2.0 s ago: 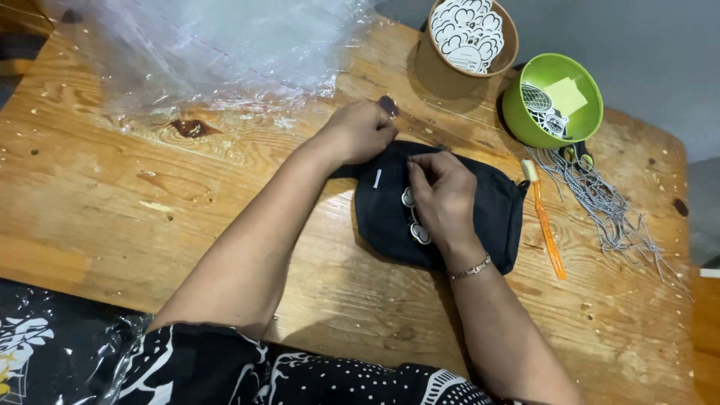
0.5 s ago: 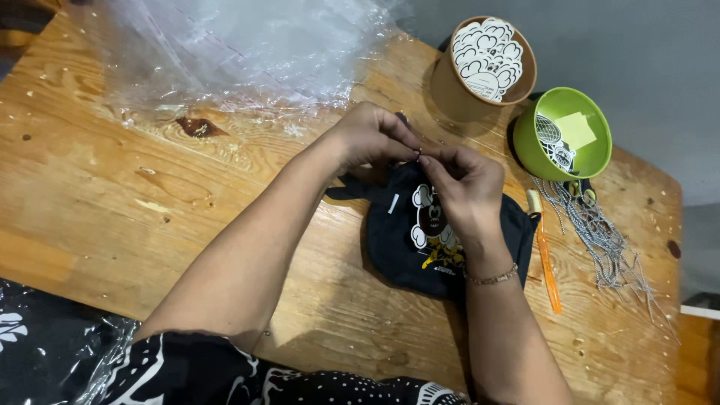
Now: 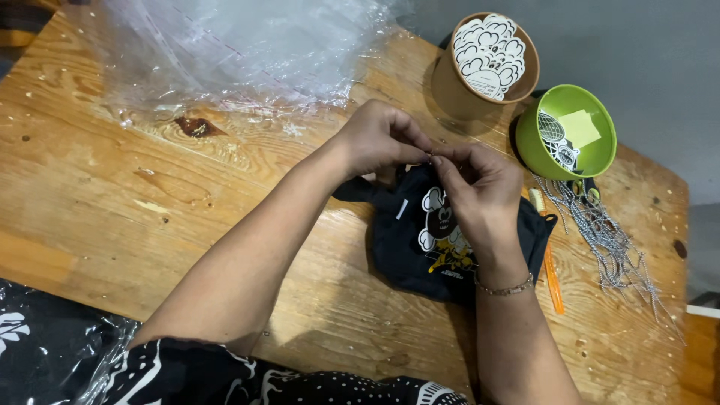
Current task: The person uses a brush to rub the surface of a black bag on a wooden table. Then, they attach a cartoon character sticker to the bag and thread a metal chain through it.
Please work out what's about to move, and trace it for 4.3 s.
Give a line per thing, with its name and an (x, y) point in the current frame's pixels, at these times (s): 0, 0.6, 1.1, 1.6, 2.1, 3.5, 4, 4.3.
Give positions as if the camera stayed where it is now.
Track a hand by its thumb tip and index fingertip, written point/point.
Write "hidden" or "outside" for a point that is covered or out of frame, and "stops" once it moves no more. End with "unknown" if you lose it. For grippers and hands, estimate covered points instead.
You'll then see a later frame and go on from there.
black printed pouch bag: (454, 234) (458, 238) (461, 240) (465, 241) (469, 243) stops
cartoon skull-and-bones tag: (441, 218) (446, 225) (445, 225) (451, 231) (458, 233) (444, 225) (441, 225) (439, 220)
short metal ball chain: (430, 156) (433, 159) (436, 158) (436, 162) (436, 160) (419, 181) (422, 168) (431, 171)
left hand: (428, 167)/(429, 150) (428, 171)/(437, 160) (431, 169)/(438, 162) (434, 160)/(436, 159) (432, 158)/(436, 157) (421, 162)/(423, 174) (423, 155)/(423, 168) (431, 178)/(428, 169)
right hand: (436, 157)/(434, 150) (435, 165)/(438, 160) (441, 162)/(441, 158) (430, 162)/(432, 156) (430, 161)/(435, 151) (431, 181)/(419, 179) (417, 174)/(415, 175) (426, 162)/(426, 167)

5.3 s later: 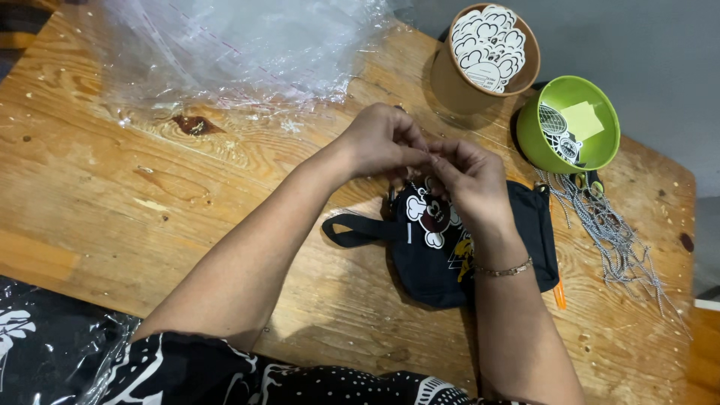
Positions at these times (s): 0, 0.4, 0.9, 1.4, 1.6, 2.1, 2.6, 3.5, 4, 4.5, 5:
short metal ball chain: (429, 161) (426, 164) (424, 168) (418, 169) (420, 169) (431, 181) (418, 170) (418, 164) (420, 172) (418, 166) (424, 166)
left hand: (427, 158)/(425, 154) (430, 150)/(427, 147) (425, 162)/(422, 165) (420, 169)/(417, 164) (420, 165)/(415, 161) (429, 181)/(431, 168) (419, 164)/(422, 156) (423, 154)/(417, 156) (427, 150)/(412, 154) (428, 152)/(415, 152) (423, 159)/(423, 148)
right hand: (430, 158)/(426, 149) (426, 163)/(419, 159) (425, 163)/(421, 159) (424, 164)/(421, 153) (425, 163)/(421, 154) (424, 171)/(427, 162) (428, 169)/(423, 160) (430, 164)/(433, 156) (424, 182)/(427, 176) (425, 166)/(435, 166) (434, 149)/(451, 142)

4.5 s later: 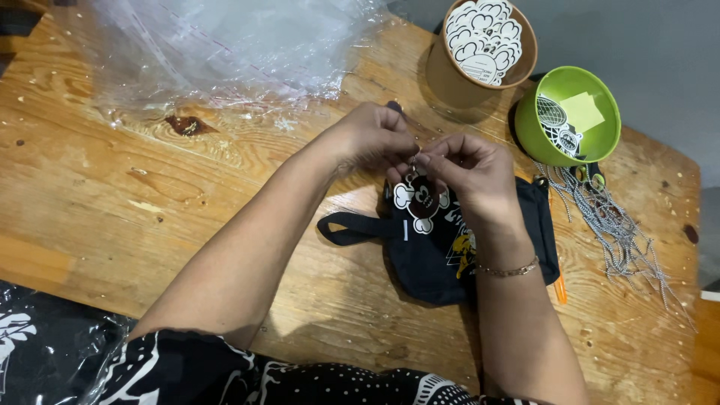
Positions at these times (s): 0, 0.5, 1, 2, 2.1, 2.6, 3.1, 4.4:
left hand: (424, 147)/(411, 147) (418, 155)/(418, 143) (429, 151)/(422, 136) (422, 162)/(418, 159) (425, 164)/(423, 156) (424, 167)/(419, 161) (423, 181)/(423, 162) (425, 150)/(423, 149)
right hand: (420, 161)/(431, 162) (429, 144)/(447, 136) (415, 162)/(417, 150) (428, 156)/(430, 155) (428, 156)/(430, 155) (431, 158)/(432, 154) (425, 166)/(431, 157) (431, 150)/(429, 151)

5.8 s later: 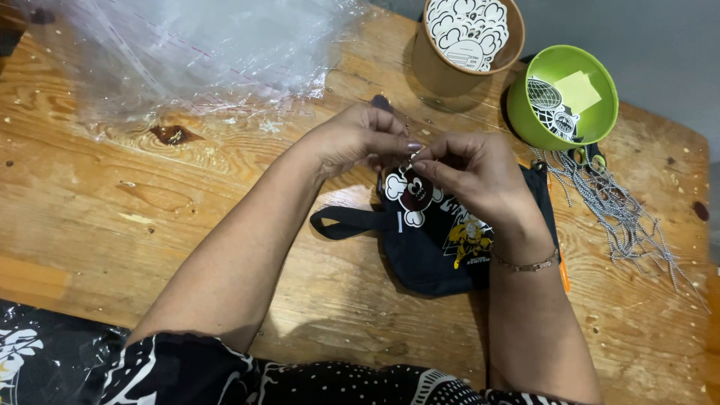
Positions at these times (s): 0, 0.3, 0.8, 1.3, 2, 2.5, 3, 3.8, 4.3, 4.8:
cartoon skull-and-bones tag: (415, 192) (415, 193) (415, 193) (416, 194) (417, 195) (414, 192) (415, 191) (418, 189) (424, 200) (437, 200)
left hand: (415, 147)/(408, 144) (411, 152)/(406, 145) (418, 158)/(410, 152) (413, 158)/(411, 148) (410, 159)/(411, 145) (414, 146)/(409, 139) (413, 146)/(409, 140) (415, 178)/(406, 153) (424, 248)/(415, 172) (420, 238)/(432, 196)
right hand: (417, 169)/(415, 165) (417, 174)/(415, 171) (425, 154)/(422, 147) (413, 171)/(411, 174) (415, 171)/(414, 174) (406, 157)/(410, 170) (408, 169)/(413, 181) (450, 161)/(447, 164) (468, 181)/(459, 164) (461, 192)/(454, 164)

